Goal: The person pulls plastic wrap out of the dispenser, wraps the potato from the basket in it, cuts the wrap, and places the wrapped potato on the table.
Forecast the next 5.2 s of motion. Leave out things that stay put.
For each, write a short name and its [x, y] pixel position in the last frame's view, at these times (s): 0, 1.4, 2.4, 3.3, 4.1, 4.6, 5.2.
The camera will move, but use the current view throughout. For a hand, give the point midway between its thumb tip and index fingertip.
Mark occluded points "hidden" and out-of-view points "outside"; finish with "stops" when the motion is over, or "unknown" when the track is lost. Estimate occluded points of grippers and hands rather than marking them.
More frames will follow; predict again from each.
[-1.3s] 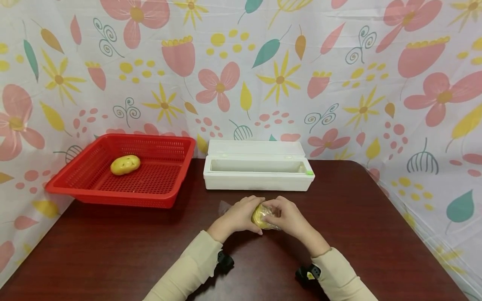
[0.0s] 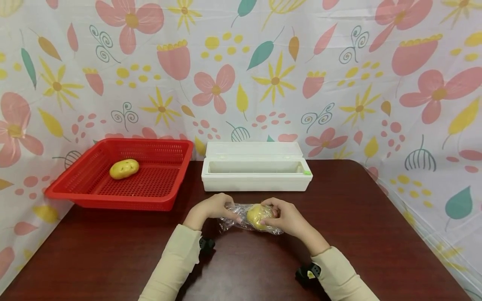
left hand: [243, 217] [256, 204] [260, 204] [262, 210] [267, 213] stops

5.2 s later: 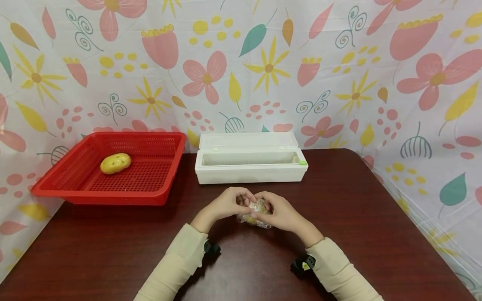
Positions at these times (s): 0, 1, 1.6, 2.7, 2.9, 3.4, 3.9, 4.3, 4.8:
yellow potato in plastic wrap: [255, 210] [255, 205] [255, 207] [253, 207] [252, 207] [270, 194] [292, 189] [305, 190] [316, 190]
left hand: [262, 207] [261, 207] [261, 208] [259, 204] [258, 203] [249, 185] [199, 154] [177, 149] [190, 143]
right hand: [259, 208] [262, 207] [262, 207] [261, 208] [262, 207] [282, 194] [304, 190] [317, 189] [327, 190]

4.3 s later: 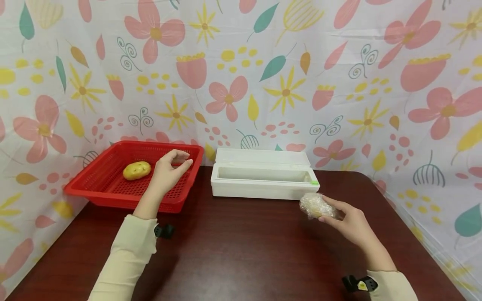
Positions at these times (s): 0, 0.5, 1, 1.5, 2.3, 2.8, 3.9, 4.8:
yellow potato in plastic wrap: [317, 207] [329, 208] [333, 209] [341, 213] [348, 214] hidden [346, 209] [346, 209]
left hand: [199, 159] [209, 154] [226, 158] [240, 172] [249, 176] [247, 180] stops
right hand: [329, 207] [339, 209] [345, 210] [353, 216] [361, 214] [320, 186] [288, 180] [286, 178]

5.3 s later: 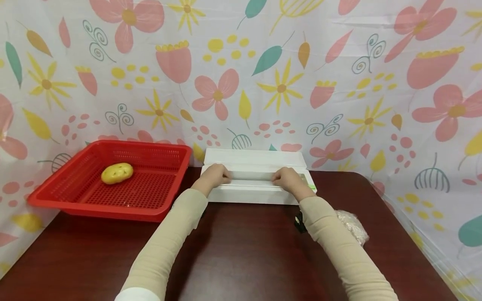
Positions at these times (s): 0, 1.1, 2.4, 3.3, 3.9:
clear plastic wrap sheet: [252, 176] [256, 176] [262, 166] stops
left hand: [238, 182] [226, 178] [230, 157] stops
right hand: [280, 182] [301, 179] [315, 164] stops

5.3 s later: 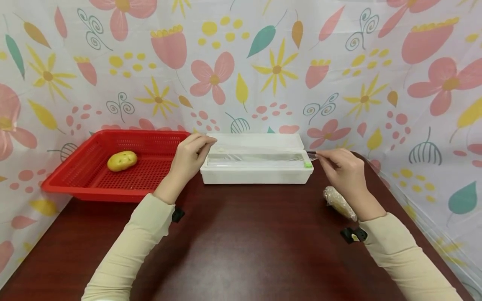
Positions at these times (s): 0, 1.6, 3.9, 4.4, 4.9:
clear plastic wrap sheet: [260, 156] [263, 170] [273, 208] [272, 217] [271, 226]
left hand: [222, 143] [217, 169] [211, 243] unknown
right hand: [325, 155] [336, 186] unknown

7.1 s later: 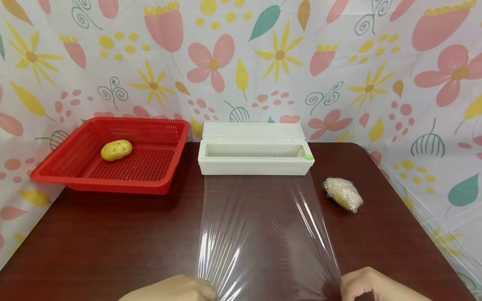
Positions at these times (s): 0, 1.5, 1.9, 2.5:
left hand: outside outside outside [224, 262]

